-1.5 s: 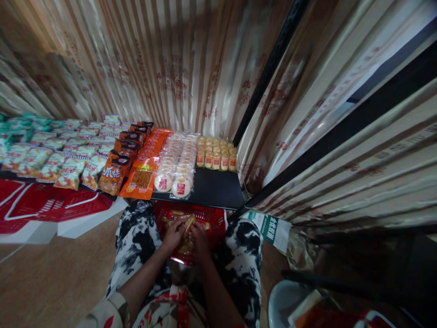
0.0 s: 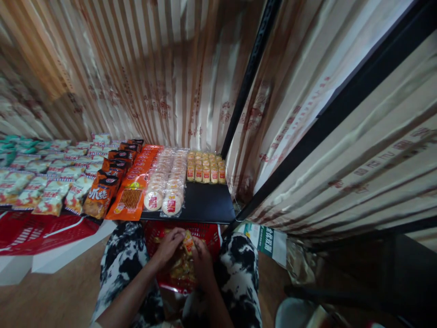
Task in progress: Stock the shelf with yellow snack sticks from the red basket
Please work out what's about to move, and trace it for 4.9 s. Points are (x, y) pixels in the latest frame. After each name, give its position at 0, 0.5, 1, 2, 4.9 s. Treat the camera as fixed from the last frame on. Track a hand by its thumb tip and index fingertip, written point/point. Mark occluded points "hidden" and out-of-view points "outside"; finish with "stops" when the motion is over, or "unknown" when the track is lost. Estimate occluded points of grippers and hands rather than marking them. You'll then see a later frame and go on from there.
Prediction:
yellow snack stick with red label: (188, 243) (202, 230) (203, 215) (196, 192) (189, 178)
left hand: (186, 234)/(187, 235) (194, 232)/(196, 230) (197, 225)/(200, 216) (195, 206)/(197, 199) (197, 189)/(199, 184)
right hand: (193, 245)/(189, 237) (204, 236)/(203, 227) (205, 222)/(205, 215) (198, 198)/(197, 193) (197, 188)/(195, 184)

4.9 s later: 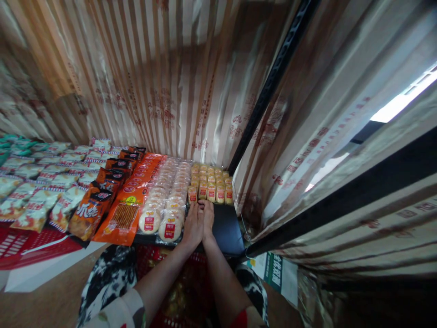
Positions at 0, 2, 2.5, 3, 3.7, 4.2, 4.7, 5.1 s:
yellow snack stick with red label: hidden hidden (170, 289) (173, 287) (178, 288) (182, 290) (184, 292) (187, 294)
left hand: (200, 211)/(202, 205) (168, 295)/(166, 292) (168, 293)/(171, 286) (169, 286)/(172, 280) (171, 294)/(179, 277) (169, 295)/(178, 281) (171, 289)/(176, 278) (176, 285)/(182, 274)

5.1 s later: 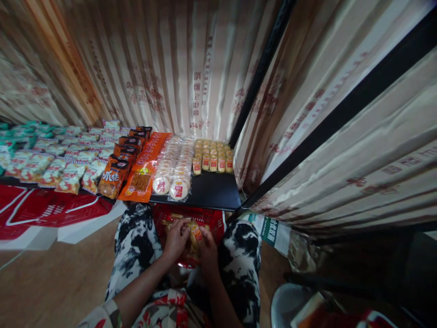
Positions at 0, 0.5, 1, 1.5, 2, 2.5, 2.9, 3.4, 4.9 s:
yellow snack stick with red label: (196, 233) (200, 228) (207, 201) (209, 183) (209, 174) (207, 171) (206, 169) stops
left hand: (187, 228)/(191, 222) (192, 223)/(194, 216) (201, 199)/(202, 191) (206, 189)/(209, 179) (208, 180)/(211, 173) (210, 177)/(213, 171) (209, 176)/(211, 171) (208, 176)/(211, 172) (199, 199)/(205, 195)
right hand: (198, 236)/(198, 227) (198, 235)/(202, 224) (208, 205)/(213, 196) (211, 186)/(214, 183) (211, 175)/(213, 175) (211, 174)/(212, 171) (211, 174)/(211, 171) (210, 173)/(209, 172) (208, 192)/(203, 189)

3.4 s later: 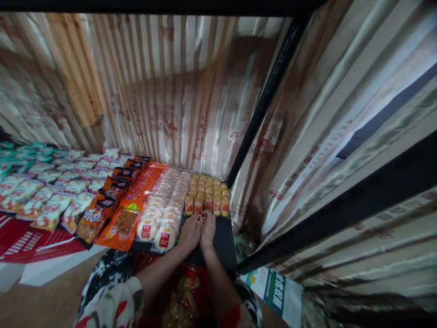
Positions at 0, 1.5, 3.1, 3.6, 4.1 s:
left hand: (198, 222)/(203, 216) (185, 253)/(193, 246) unknown
right hand: (202, 217)/(201, 215) (196, 244)/(192, 238) (161, 299)/(164, 300) unknown

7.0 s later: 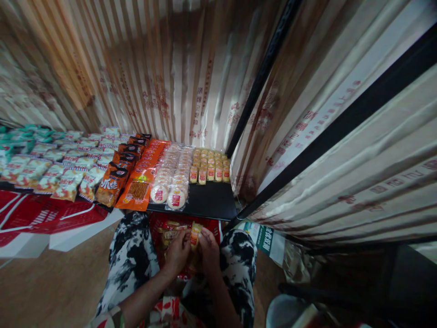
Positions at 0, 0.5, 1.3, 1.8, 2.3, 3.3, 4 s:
yellow snack stick with red label: (195, 235) (200, 226) (212, 198) (214, 188) (213, 182) (211, 176) (210, 175)
left hand: (190, 241)/(192, 232) (193, 230)/(198, 224) (207, 209)/(209, 199) (207, 208)/(211, 194) (212, 199)/(213, 186) (209, 196)/(209, 184) (209, 195)/(208, 184)
right hand: (200, 235)/(200, 228) (204, 228)/(203, 220) (214, 202)/(216, 194) (215, 193)/(217, 186) (216, 186)/(216, 180) (214, 180)/(213, 180) (212, 182)/(210, 182)

